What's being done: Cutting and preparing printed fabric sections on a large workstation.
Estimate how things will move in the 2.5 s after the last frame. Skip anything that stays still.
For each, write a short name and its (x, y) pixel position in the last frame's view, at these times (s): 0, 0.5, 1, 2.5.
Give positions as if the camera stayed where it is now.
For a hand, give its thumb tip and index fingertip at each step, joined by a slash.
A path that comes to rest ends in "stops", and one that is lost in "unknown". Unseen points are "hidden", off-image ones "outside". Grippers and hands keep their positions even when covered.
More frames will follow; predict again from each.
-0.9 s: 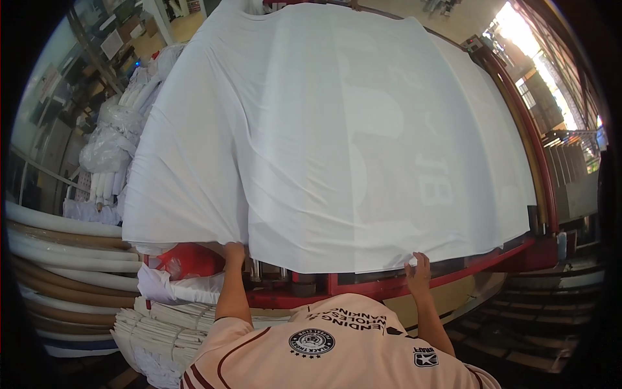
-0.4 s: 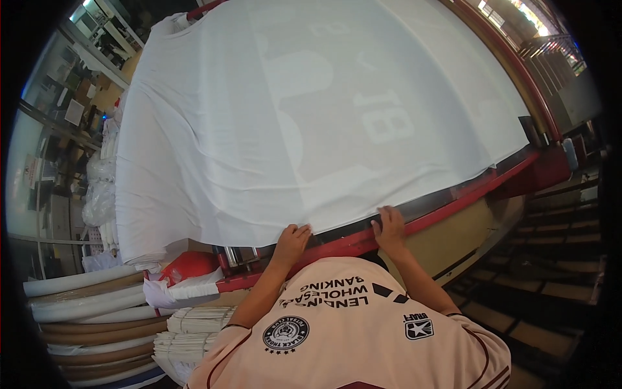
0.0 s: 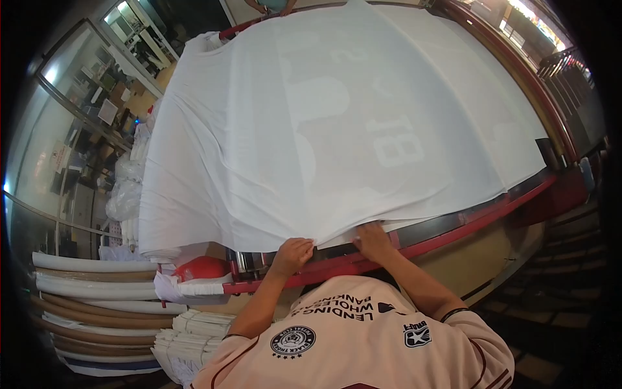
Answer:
large white fabric sheet: (330, 131) (311, 134) (301, 152) (298, 158)
white-handled scissors: hidden (378, 234) (364, 293) (316, 251)
right hand: (357, 240)/(358, 230) (382, 235)/(383, 229) (359, 301)/(363, 304) (312, 256)/(319, 270)

